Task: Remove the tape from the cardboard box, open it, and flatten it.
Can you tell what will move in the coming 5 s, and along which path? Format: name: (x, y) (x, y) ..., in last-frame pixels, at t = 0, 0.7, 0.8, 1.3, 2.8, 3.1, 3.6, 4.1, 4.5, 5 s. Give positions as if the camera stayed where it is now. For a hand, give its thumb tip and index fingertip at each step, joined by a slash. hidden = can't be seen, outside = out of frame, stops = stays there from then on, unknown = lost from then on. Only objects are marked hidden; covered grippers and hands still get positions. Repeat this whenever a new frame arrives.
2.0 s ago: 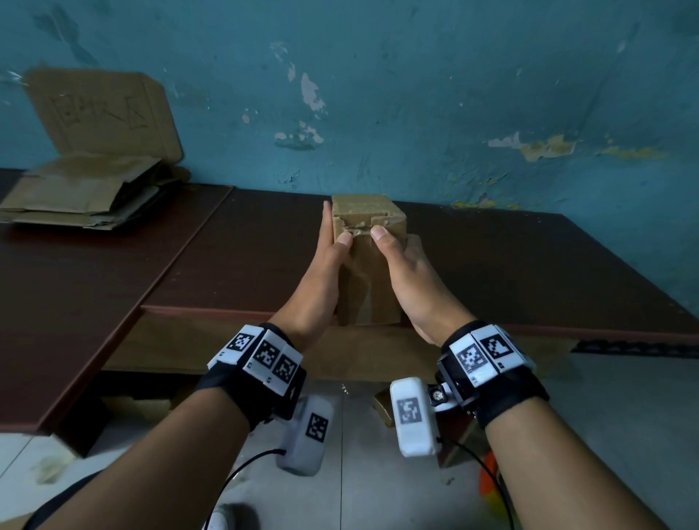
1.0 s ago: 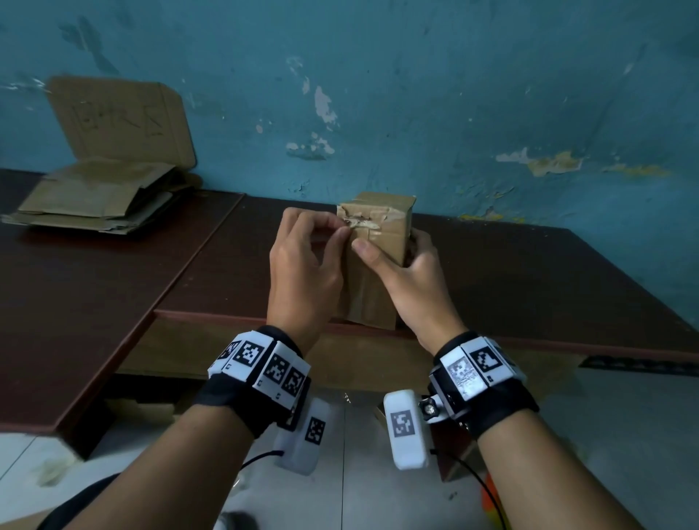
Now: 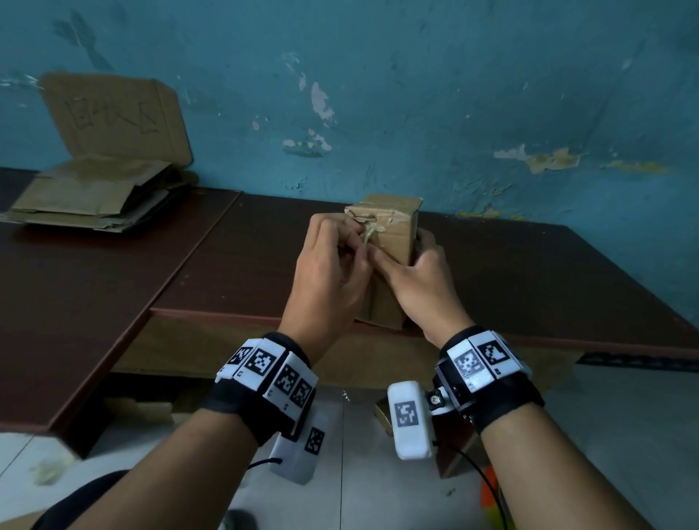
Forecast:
strip of clear packing tape: (370, 232) (374, 239) (374, 239) (380, 256) (386, 276) (386, 279) (383, 278) (375, 282) (376, 286) (376, 293)
left hand: (358, 248)/(354, 246) (348, 237)/(362, 233) (350, 238)/(363, 235) (370, 244)/(371, 241) (376, 248)/(363, 240) (378, 246)/(373, 223) (380, 248)/(371, 214) (378, 238)/(368, 217) (376, 256)/(358, 218) (373, 252)/(366, 223)
right hand: (357, 242)/(394, 229) (364, 242)/(383, 217) (366, 242)/(383, 219) (389, 227)/(386, 222) (390, 248)/(375, 250) (384, 251)/(371, 248) (391, 239)/(422, 233) (373, 254)/(418, 227) (379, 244)/(417, 229) (380, 266)/(413, 232)

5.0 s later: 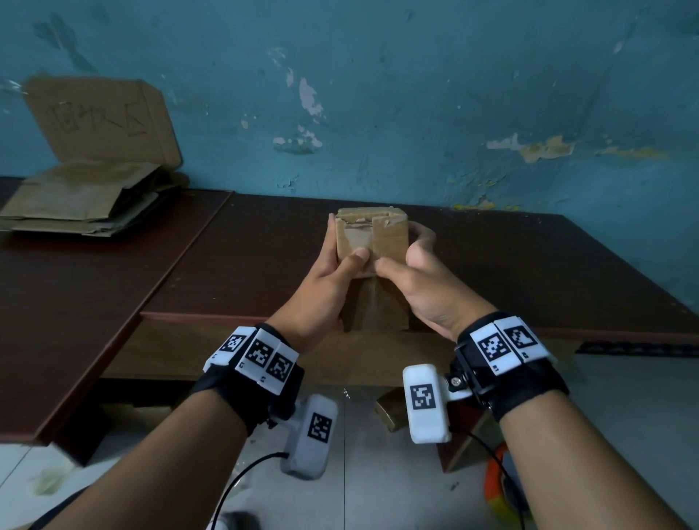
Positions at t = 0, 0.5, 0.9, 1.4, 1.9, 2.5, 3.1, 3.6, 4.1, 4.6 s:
small brown cardboard box: (374, 269) (373, 270) (374, 268) (360, 236) (355, 235) (363, 255) (365, 265) (355, 259) stops
strip of clear packing tape: (368, 288) (368, 291) (371, 292) (358, 252) (353, 252) (364, 269) (363, 276) (355, 273) (357, 278) (355, 282)
left hand: (363, 247)/(357, 218) (367, 267)/(355, 223) (372, 284)/(369, 226) (356, 225)/(350, 203) (355, 222)/(338, 216) (345, 219)/(340, 232) (322, 230)/(351, 237) (334, 224)/(340, 231) (339, 253)/(343, 238) (335, 228)/(325, 240)
right hand: (371, 261)/(404, 226) (370, 256)/(398, 227) (374, 265)/(395, 233) (372, 213)/(374, 211) (361, 224)/(372, 205) (376, 209)/(377, 228) (357, 232)/(379, 232) (359, 223)/(362, 221) (361, 235)/(376, 233) (356, 250)/(381, 237)

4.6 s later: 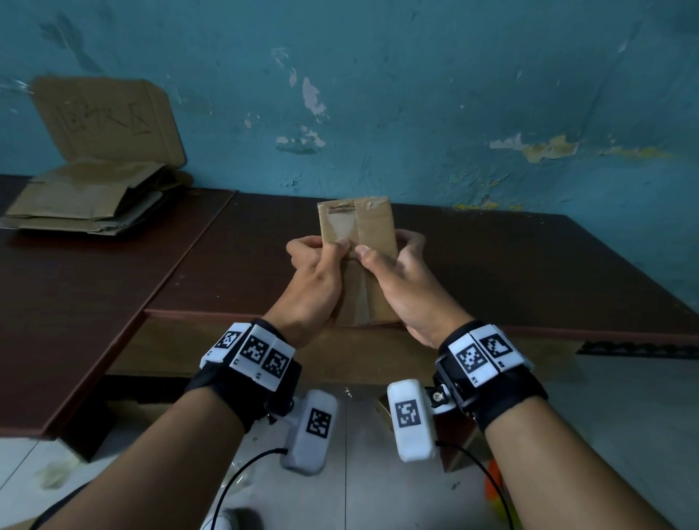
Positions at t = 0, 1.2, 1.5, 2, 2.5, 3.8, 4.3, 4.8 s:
small brown cardboard box: (360, 261) (364, 251) (361, 249) (364, 250) (364, 242) (362, 237) (359, 229) (362, 231)
strip of clear packing tape: (357, 281) (362, 273) (356, 271) (362, 276) (361, 263) (359, 264) (353, 258) (359, 260)
left hand: (338, 228)/(327, 240) (349, 233)/(348, 234) (351, 222)/(345, 236) (363, 238)/(341, 238) (354, 234)/(346, 230) (351, 230)/(353, 202) (345, 232)/(359, 209) (353, 225)/(351, 209)
right hand: (359, 249)/(384, 237) (369, 240)/(385, 241) (363, 222)/(382, 235) (364, 242)/(388, 242) (369, 227)/(392, 234) (359, 231)/(387, 226) (366, 218)/(385, 224) (367, 222)/(389, 224)

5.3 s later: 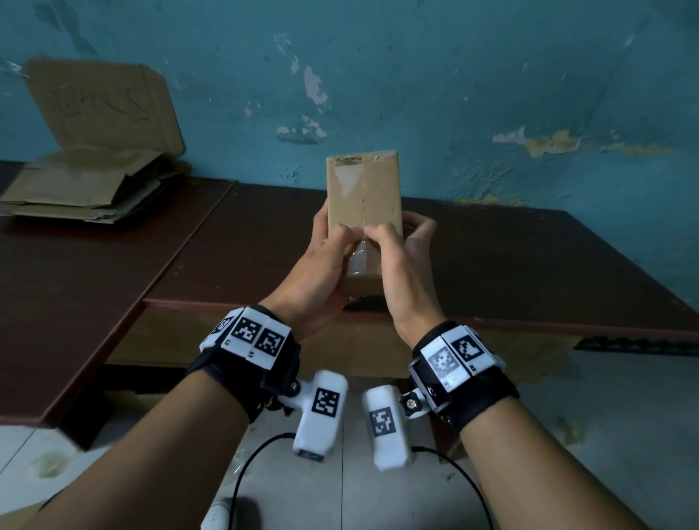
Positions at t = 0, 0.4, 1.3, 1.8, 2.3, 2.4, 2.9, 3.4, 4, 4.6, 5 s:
strip of clear packing tape: (359, 255) (359, 258) (359, 261) (350, 252) (359, 259) (359, 259) (364, 255) (367, 258) (369, 255) (370, 263) (374, 264)
left hand: (360, 225)/(355, 198) (366, 236)/(355, 202) (364, 246)/(354, 203) (344, 216)/(374, 214) (367, 234)/(374, 205) (365, 240)/(374, 205) (368, 233)/(379, 210) (368, 246)/(368, 195) (378, 232)/(367, 188) (375, 252)/(360, 185) (379, 263)/(361, 183)
right hand: (366, 223)/(392, 216) (365, 220)/(395, 212) (372, 213)/(391, 213) (366, 204)/(382, 201) (363, 219)/(388, 212) (365, 217)/(384, 212) (380, 206)/(389, 211) (387, 205)/(388, 211) (399, 200)/(395, 205) (394, 209)/(388, 213) (396, 209)/(389, 214)

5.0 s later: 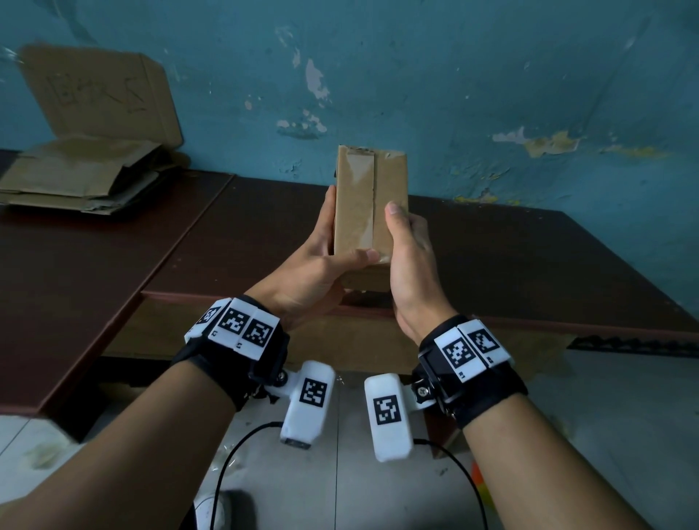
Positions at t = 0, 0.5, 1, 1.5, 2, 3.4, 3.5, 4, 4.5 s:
small brown cardboard box: (370, 216) (377, 222) (373, 220) (374, 227) (379, 229) (400, 217) stops
strip of clear packing tape: (374, 260) (378, 253) (373, 250) (378, 251) (385, 250) (392, 234) (392, 236) (391, 246) (386, 250)
left hand: (380, 259)/(362, 178) (384, 285)/(357, 187) (370, 234)/(355, 179) (380, 252)/(355, 182) (377, 254)/(354, 186) (380, 238)/(379, 250) (379, 240)/(380, 251) (378, 245)/(375, 257) (373, 245)/(362, 256)
right hand: (397, 206)/(390, 210) (401, 199)/(392, 215) (389, 207)/(378, 196) (396, 209)/(383, 206) (400, 211)/(387, 212) (422, 204)/(416, 213) stops

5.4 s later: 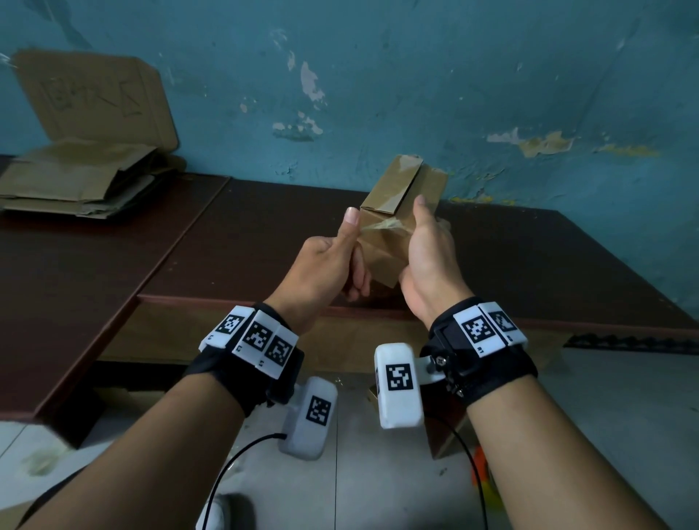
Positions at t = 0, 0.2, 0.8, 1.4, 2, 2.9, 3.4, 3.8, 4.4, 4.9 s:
small brown cardboard box: (398, 219) (400, 219) (401, 229) (401, 227) (406, 227) (397, 230) (425, 217) (417, 222) (401, 227) (372, 220)
strip of clear packing tape: (382, 226) (381, 230) (394, 243) (394, 247) (390, 249) (389, 245) (400, 261) (334, 248) (328, 263) (338, 271)
left hand: (357, 210)/(358, 285) (376, 223)/(369, 258) (380, 238)/(365, 271) (378, 241)/(363, 257) (390, 270)/(376, 257) (375, 240)/(371, 252) (387, 257)/(382, 268) (330, 248)/(322, 245) (312, 253)/(295, 254) (363, 207)/(338, 203)
right hand: (419, 200)/(414, 215) (419, 202)/(415, 217) (422, 198)/(404, 218) (420, 198)/(407, 217) (426, 198)/(412, 218) (417, 203)/(410, 223) (449, 191)/(435, 212) (445, 197)/(432, 216) (426, 200)/(421, 217) (388, 202)/(396, 202)

